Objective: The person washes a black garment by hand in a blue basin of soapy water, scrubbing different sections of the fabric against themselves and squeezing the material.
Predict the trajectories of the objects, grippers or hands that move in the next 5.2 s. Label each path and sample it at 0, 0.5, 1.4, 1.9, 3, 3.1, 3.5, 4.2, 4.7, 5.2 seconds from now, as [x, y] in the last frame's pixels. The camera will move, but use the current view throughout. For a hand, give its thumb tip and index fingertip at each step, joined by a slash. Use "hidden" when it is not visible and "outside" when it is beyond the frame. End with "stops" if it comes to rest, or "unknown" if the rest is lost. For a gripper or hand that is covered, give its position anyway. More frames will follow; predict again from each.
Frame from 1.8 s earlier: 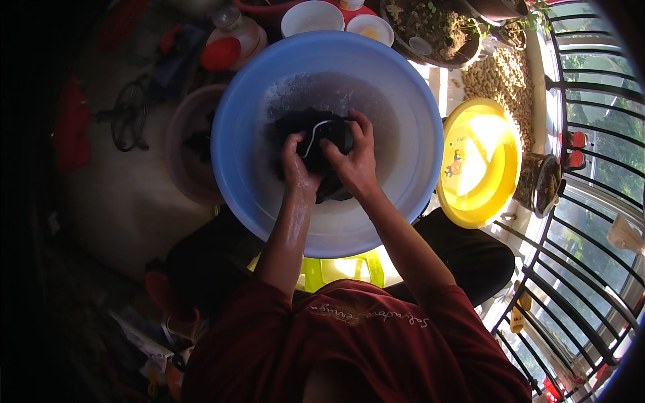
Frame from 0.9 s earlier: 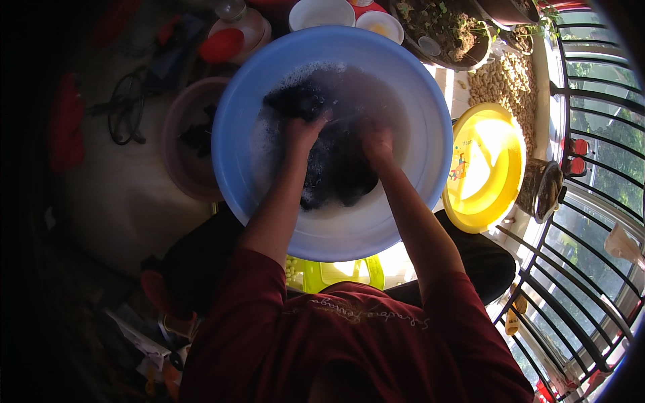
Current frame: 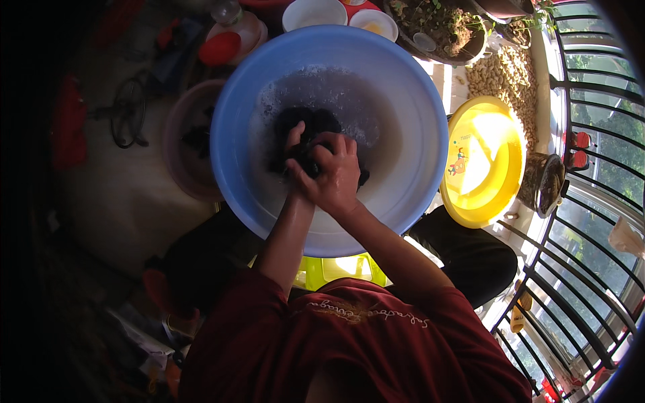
black garment with white piping: [314, 136] [328, 141] [314, 136] [333, 134] [313, 132] [320, 132] [337, 133] [328, 137] [326, 131] [337, 145]
left hand: [297, 132]/[316, 126] [330, 115]/[317, 110] [306, 133]/[324, 122] [308, 101]/[297, 100] [301, 122]/[331, 114] [303, 116]/[329, 107] [310, 113]/[292, 80] [291, 101]/[318, 96] [316, 124]/[338, 121] [323, 106]/[305, 95]
right hand: [293, 165]/[314, 156] [342, 147]/[349, 117] [300, 173]/[296, 142] [363, 135]/[369, 107] [303, 162]/[313, 132] [313, 140]/[328, 117] [365, 126]/[373, 105] [354, 132]/[340, 112] [297, 187]/[294, 155] [351, 123]/[364, 108]

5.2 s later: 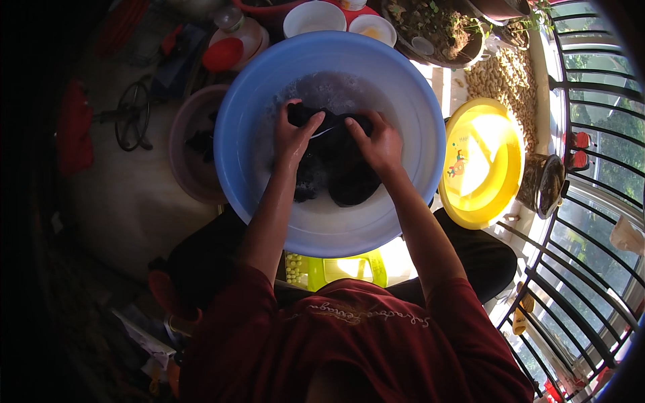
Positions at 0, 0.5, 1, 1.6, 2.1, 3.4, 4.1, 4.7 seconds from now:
black garment with white piping: [335, 149] [334, 161] [323, 148] [326, 143] [331, 145] [338, 162] [330, 164] [334, 145]
left hand: [320, 112]/[302, 101] [320, 119]/[305, 88] [302, 117]/[338, 114] [310, 135]/[314, 123] [311, 120]/[311, 94] [319, 132]/[321, 126] [317, 128]/[319, 97] [315, 125]/[343, 130]
right hand: [347, 128]/[360, 112] [355, 141]/[342, 117] [298, 229]/[282, 205] [316, 144]/[333, 125] [355, 154]/[342, 121] [341, 126]/[347, 121] [350, 140]/[344, 114] [299, 208]/[292, 176]

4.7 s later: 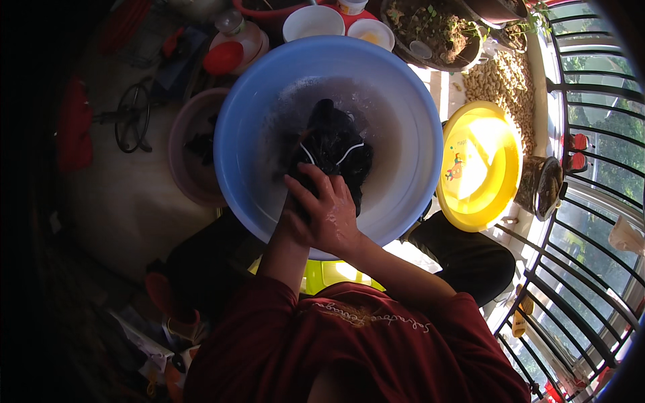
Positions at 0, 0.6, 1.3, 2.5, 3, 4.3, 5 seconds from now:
black garment with white piping: [331, 149] [338, 151] [335, 140] [322, 132] [330, 147] [334, 142] [334, 150]
left hand: [311, 130]/[339, 134] [318, 122]/[304, 110] [310, 129]/[313, 126] [303, 127]/[330, 121] [303, 124]/[326, 122] [318, 121]/[338, 118] [305, 126]/[340, 120]
right hand: [296, 212]/[289, 180] [364, 131]/[368, 125] [340, 109]/[333, 105] [320, 127]/[332, 125] [331, 116]/[336, 122] [335, 115]/[343, 110] [317, 170]/[333, 117]

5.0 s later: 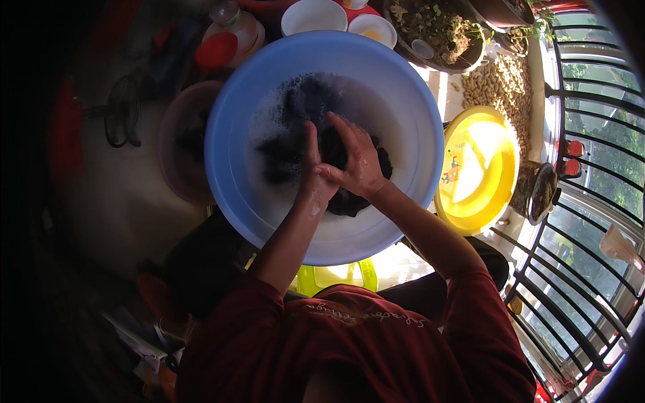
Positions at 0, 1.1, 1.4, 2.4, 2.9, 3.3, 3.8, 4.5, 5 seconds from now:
black garment with white piping: [333, 151] [346, 167] [352, 159] [332, 149] [346, 149] [336, 161] [325, 148] [328, 148] [356, 165]
left hand: [303, 126]/[340, 119] [406, 173]/[396, 138] [335, 122]/[335, 121] [314, 125]/[336, 122] [327, 131]/[346, 125] [331, 125]/[325, 121] [310, 125]/[335, 120] [314, 136]/[331, 131] [374, 182]/[375, 146]
right hand: [314, 173]/[333, 117] [364, 145]/[363, 135] [348, 128]/[359, 110] [326, 151]/[337, 128] [361, 111]/[364, 107] [346, 120]/[360, 115] [317, 158]/[332, 144] [315, 156]/[329, 127] [364, 169]/[351, 128]

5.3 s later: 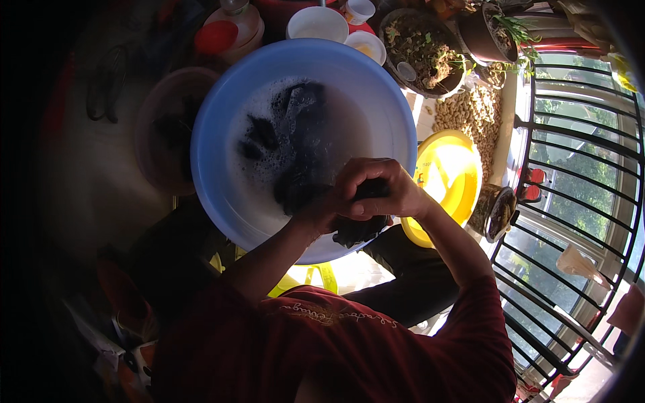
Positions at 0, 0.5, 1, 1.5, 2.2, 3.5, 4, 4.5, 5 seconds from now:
black garment with white piping: [353, 196] [344, 180] [337, 140] [353, 165] [319, 131] [315, 144] [314, 146] [300, 136] [310, 139]
left hand: [366, 212]/[378, 176] [377, 195]/[367, 165] [372, 164]/[365, 144] outside [302, 98]/[295, 91] [284, 118]/[298, 116] [302, 114]/[296, 120] [294, 126]/[305, 122] [299, 118]/[297, 114]
right hand: [357, 213]/[350, 194] [339, 160]/[342, 156] [389, 133]/[353, 123] [420, 157]/[349, 159] [337, 156]/[354, 122] [339, 130]/[354, 117] [330, 142]/[333, 124] [284, 178]/[294, 149] [329, 139]/[341, 121]

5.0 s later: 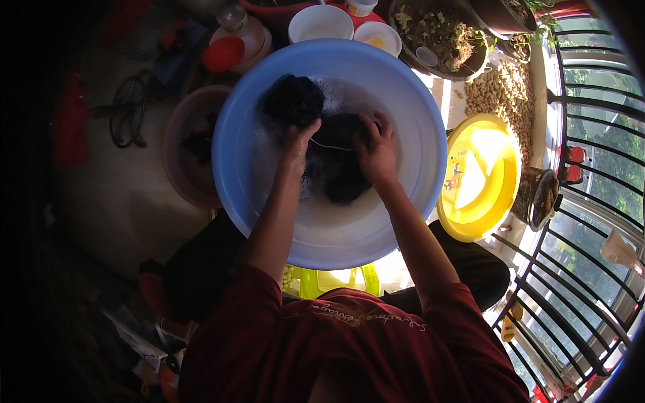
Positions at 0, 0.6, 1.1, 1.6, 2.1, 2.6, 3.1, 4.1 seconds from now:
black garment with white piping: [333, 141] [330, 127] [329, 137] [337, 141] [335, 148] [338, 149] [328, 145] [373, 168]
left hand: [318, 121]/[316, 117] [312, 104]/[335, 111] [319, 129]/[337, 125] [334, 123]/[313, 112] [312, 114]/[333, 119] [315, 130]/[328, 125] [324, 121]/[300, 108] [341, 159]/[355, 159]
right hand: [352, 138]/[361, 118] [333, 178]/[316, 170] [342, 137]/[354, 132] [344, 156]/[348, 127] [303, 223]/[291, 206] [354, 118]/[364, 116] [337, 152]/[351, 116] [416, 136]/[412, 99]

